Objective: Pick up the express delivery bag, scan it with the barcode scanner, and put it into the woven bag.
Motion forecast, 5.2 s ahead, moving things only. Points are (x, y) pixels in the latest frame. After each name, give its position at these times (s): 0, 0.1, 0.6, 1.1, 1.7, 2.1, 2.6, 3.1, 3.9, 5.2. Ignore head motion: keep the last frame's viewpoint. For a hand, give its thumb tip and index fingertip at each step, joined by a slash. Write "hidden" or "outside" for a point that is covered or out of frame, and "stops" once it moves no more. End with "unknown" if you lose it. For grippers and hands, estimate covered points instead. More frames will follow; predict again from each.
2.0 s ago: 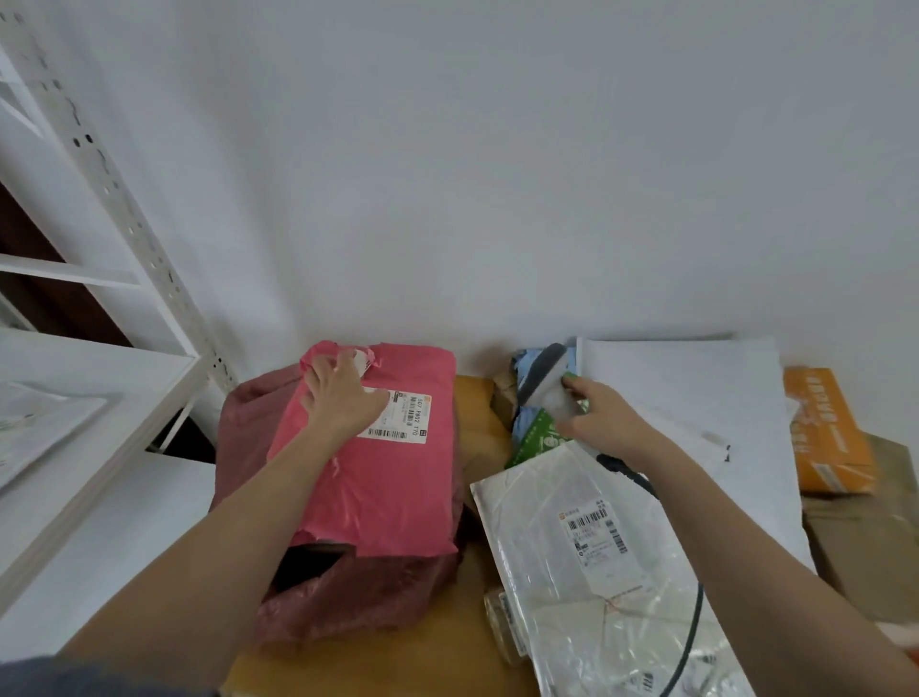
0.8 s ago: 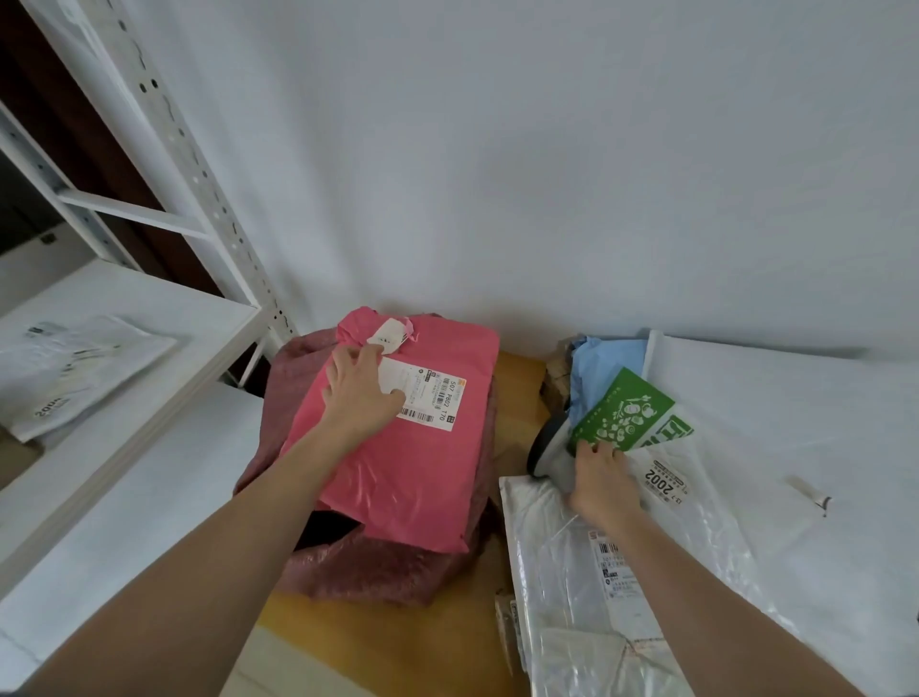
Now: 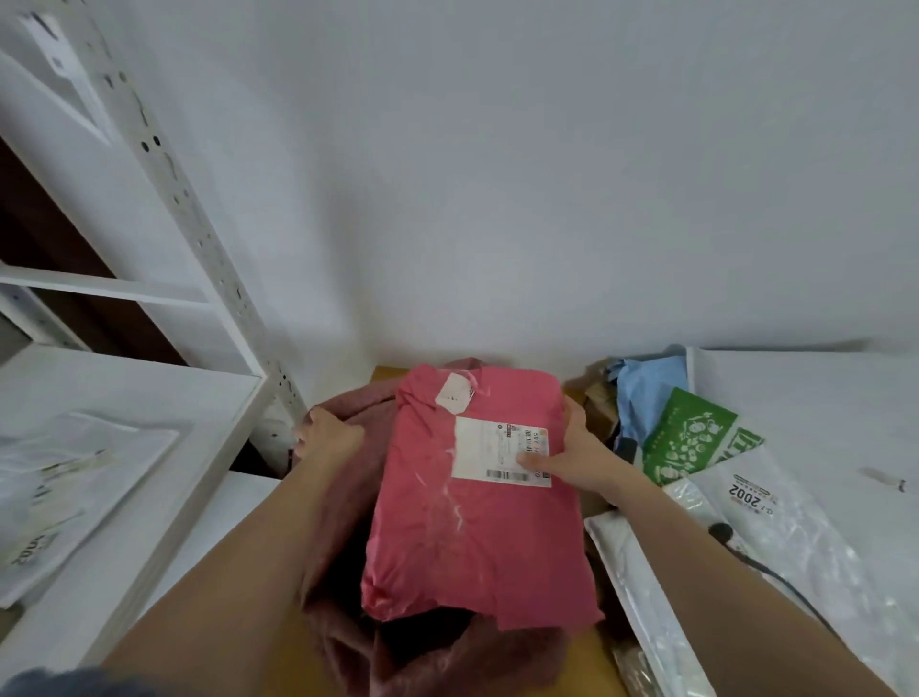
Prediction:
pink plastic mailer: (477, 496) (465, 492) (448, 482) (461, 487) (399, 475) (421, 468) (421, 468) (421, 468) (421, 468) (455, 428)
dark red woven bag: (409, 575) (405, 573) (414, 571) (400, 565) (373, 501) (385, 505) (386, 503) (410, 479) (446, 416) (477, 446)
left hand: (353, 432)/(318, 417) (353, 447)/(310, 435) (375, 469)/(314, 470) (324, 464)/(320, 468) (350, 379)/(354, 362) (380, 409)/(338, 391) (363, 410)/(346, 400) (315, 374)/(324, 370) (243, 320)/(253, 332) (347, 377)/(359, 366)
right hand: (514, 459)/(564, 398) (515, 461)/(565, 400) (511, 459)/(560, 397) (508, 451)/(558, 392) (430, 405)/(448, 375) (518, 410)/(524, 406) (517, 498)/(510, 513) (529, 394)/(522, 393) (621, 223)/(576, 204) (505, 426)/(501, 398)

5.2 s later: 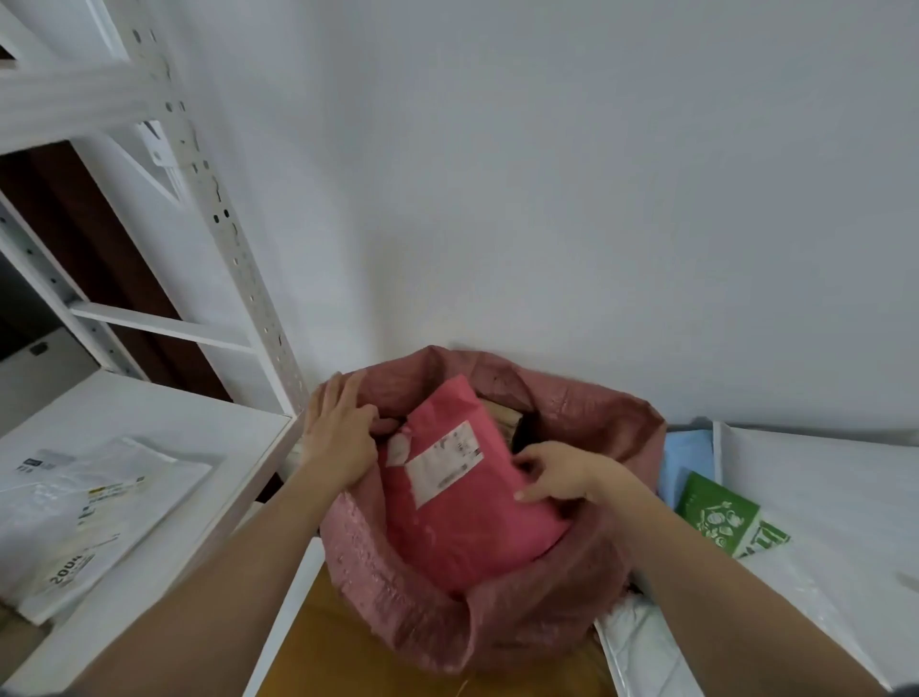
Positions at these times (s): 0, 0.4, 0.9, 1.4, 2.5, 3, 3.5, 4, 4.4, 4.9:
pink plastic mailer: (462, 492) (457, 529) stops
dark red woven bag: (485, 510) (488, 520) (473, 488) (452, 518) (482, 551) stops
gray barcode scanner: (649, 580) (649, 580) (649, 580) (649, 580) (649, 580) (645, 574) (758, 525) outside outside outside
white plastic mailer marked 2002: (732, 639) (732, 639) (732, 639) (732, 639) (732, 639) (732, 639) (732, 639) outside outside outside
left hand: (366, 430)/(378, 419) (394, 434)/(370, 450) (341, 411)/(306, 350) (425, 442)/(432, 433) (572, 539)/(576, 516) (539, 581)/(551, 555) (642, 603)/(652, 606) outside/(608, 674) outside (656, 671)/(650, 672)
right hand: (513, 493)/(513, 462) (525, 486)/(491, 479) (526, 424)/(554, 369) (558, 466)/(548, 458) (736, 608)/(728, 585) (682, 606)/(682, 598) (821, 583)/(790, 573) outside outside outside

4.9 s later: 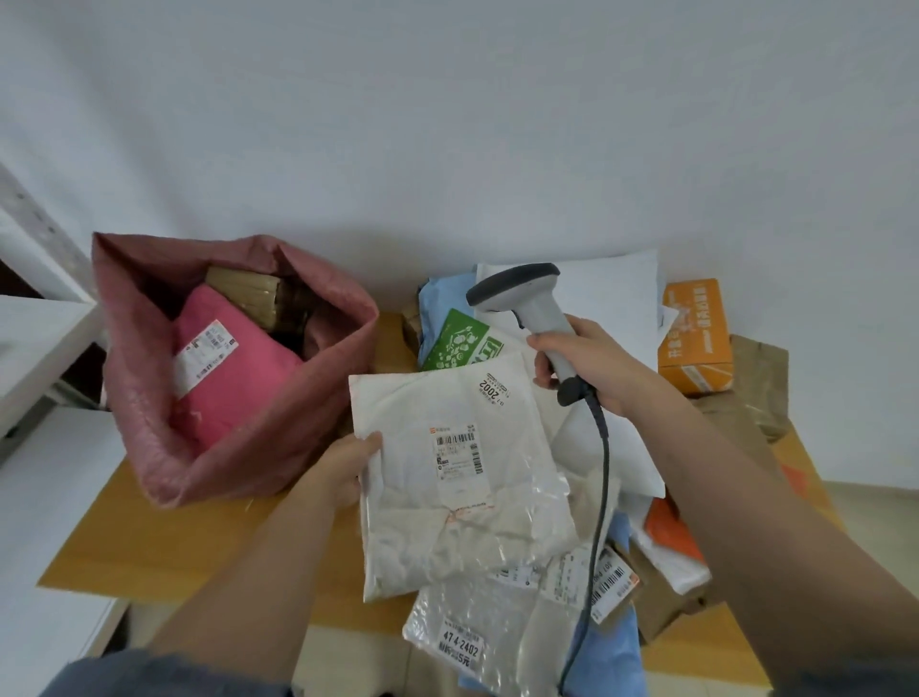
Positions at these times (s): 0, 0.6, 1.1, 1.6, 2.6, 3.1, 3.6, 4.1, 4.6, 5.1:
gray barcode scanner: (534, 313) (546, 266) (524, 270) (506, 268) (472, 285) (461, 301) (470, 302) (515, 325) (523, 307) (507, 269)
white plastic mailer marked 2002: (459, 471) (446, 334) (390, 292) (383, 300) (279, 301) (224, 323) (252, 330) (272, 344) stops
cream plastic mailer marked 2402: (503, 611) (503, 611) (503, 611) (503, 611) (503, 611) (503, 611) (503, 611) (486, 561) (458, 505) (391, 333)
left hand: (381, 436)/(387, 442) (360, 310)/(369, 307) (320, 286)/(327, 284) (311, 294)/(315, 296) (236, 367)/(235, 364) (258, 376)/(240, 375) (313, 351)/(317, 345) (460, 499)/(449, 490) (435, 423)/(427, 435) (319, 313)/(320, 318)
right hand: (529, 341)/(528, 341) (532, 291)/(522, 280) (507, 293)/(511, 294) (502, 299)/(495, 299) (461, 314)/(472, 317) (440, 320)/(451, 321) (452, 327)/(465, 327) (509, 353)/(519, 355) (517, 329)/(517, 328) (495, 294)/(496, 297)

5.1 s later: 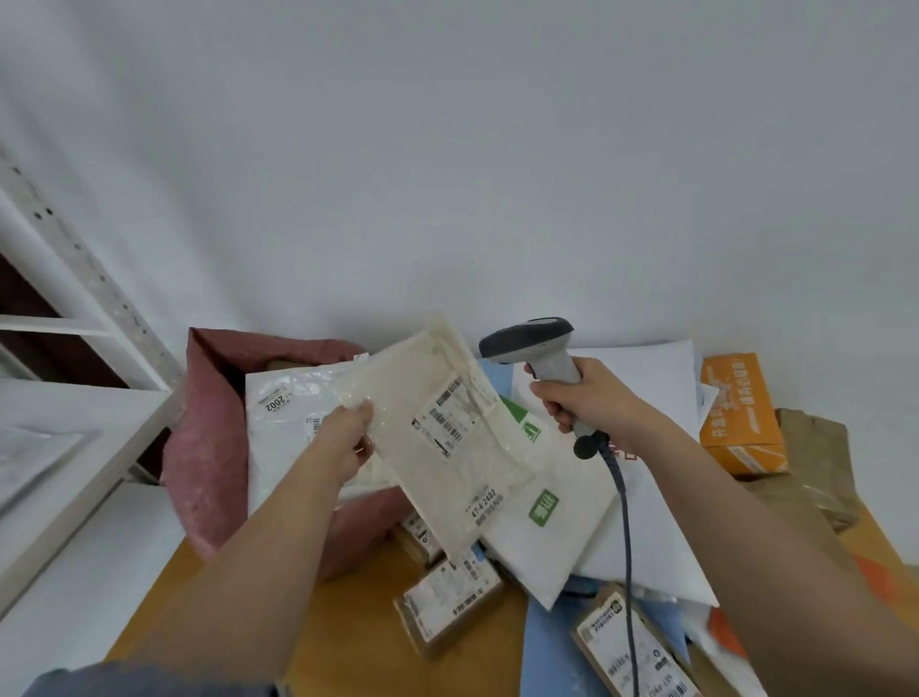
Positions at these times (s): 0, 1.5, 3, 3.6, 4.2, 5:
gray barcode scanner: (543, 359) (480, 341) (627, 412) (710, 481) (684, 476) (576, 437)
cream plastic mailer marked 2402: (438, 428) (335, 372) (278, 430) stops
flat brown box with white label: (635, 654) (635, 654) (635, 654) (640, 686) (613, 651) (404, 444)
left hand: (369, 404)/(371, 409) (295, 421)/(290, 416) (501, 528)/(500, 530) (658, 683)/(622, 692) (592, 647)/(576, 646) (392, 449)/(388, 450)
right hand: (533, 390)/(534, 392) (462, 366)/(486, 393) (611, 434)/(603, 435) (695, 504)/(691, 508) (671, 503)/(679, 509) (583, 483)/(589, 471)

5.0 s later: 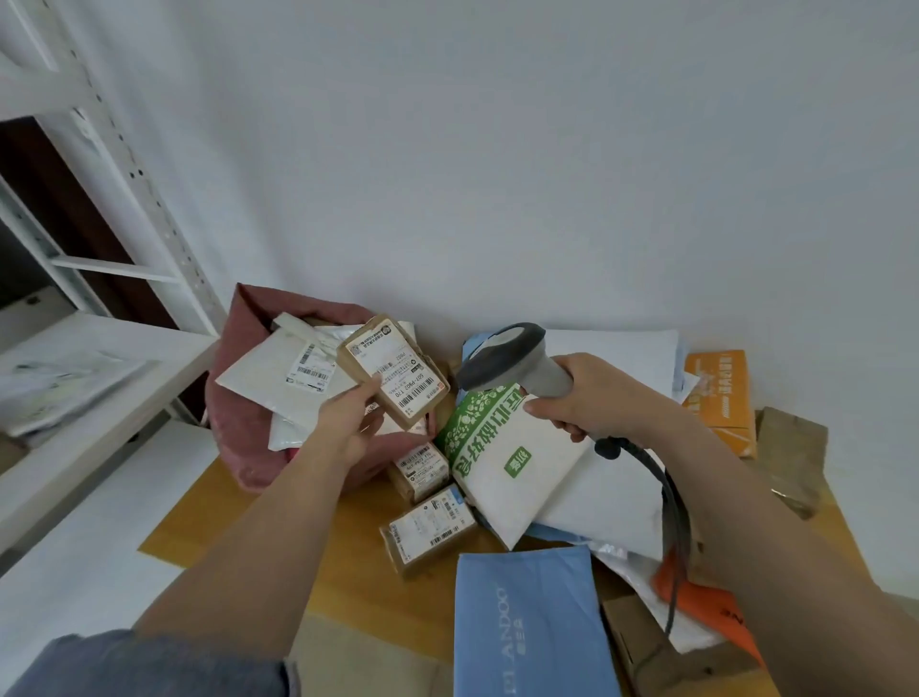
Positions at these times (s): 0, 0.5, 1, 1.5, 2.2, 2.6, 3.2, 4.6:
gray barcode scanner: (523, 368) (508, 347) (476, 333) (474, 374) (530, 419) (559, 452) (551, 392) (598, 301)
flat brown box with white label: (392, 371) (366, 367) (328, 371) (308, 389) (343, 421) stops
blue PLANDOO mailer: (531, 628) (531, 628) (531, 628) (531, 628) (531, 628) (529, 647) (463, 573) (495, 303)
left hand: (385, 380)/(382, 381) (359, 378)/(355, 376) (321, 378)/(316, 385) (313, 386)/(305, 390) (413, 511)/(411, 511) (485, 634)/(473, 633) (435, 530)/(423, 531) (444, 351)/(448, 362)
right hand: (523, 404)/(531, 397) (507, 386)/(516, 384) (467, 367)/(481, 368) (466, 401)/(474, 397) (522, 449)/(531, 447) (549, 482)/(556, 477) (538, 423)/(546, 422) (544, 322)/(561, 315)

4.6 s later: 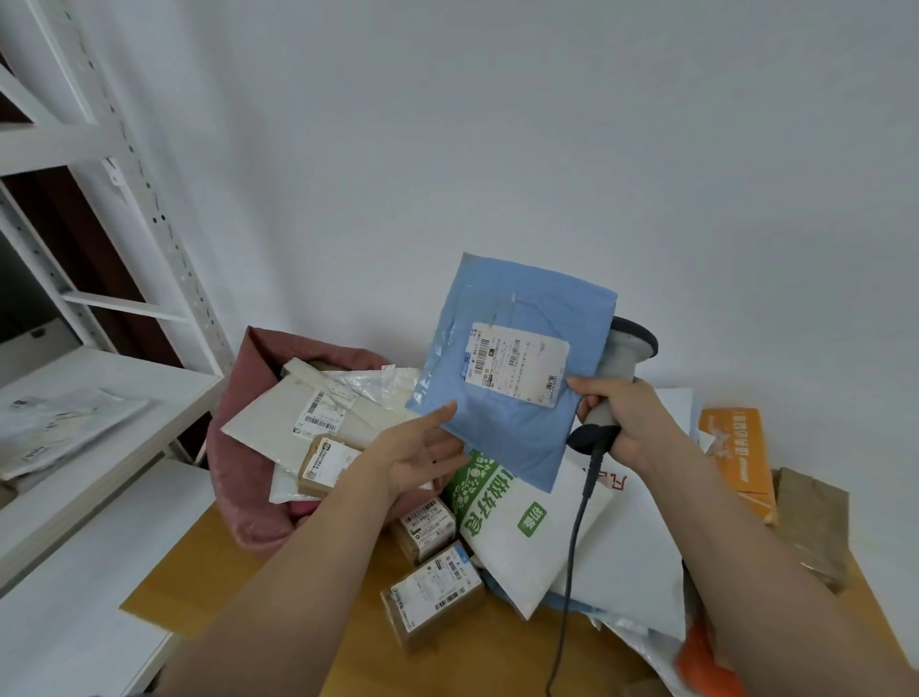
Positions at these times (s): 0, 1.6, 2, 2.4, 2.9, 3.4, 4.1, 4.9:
gray barcode scanner: (620, 366) (498, 370) (460, 373) (426, 347) (436, 361) (480, 395) (522, 440) (461, 345)
blue PLANDOO mailer: (517, 366) (336, 407) (331, 401) (327, 396) (324, 391) (363, 402) stops
brown box with blue-and-white label: (434, 592) (434, 592) (434, 592) (434, 592) (434, 592) (434, 592) (437, 585) (428, 423)
left hand: (460, 409)/(463, 419) (286, 431)/(284, 409) unknown
right hand: (564, 385)/(583, 379) (492, 412)/(502, 415) (444, 409)/(453, 404) (414, 371)/(420, 368) (423, 381)/(429, 377) (466, 419)/(472, 415) (512, 463)/(517, 458) (446, 370)/(453, 370)

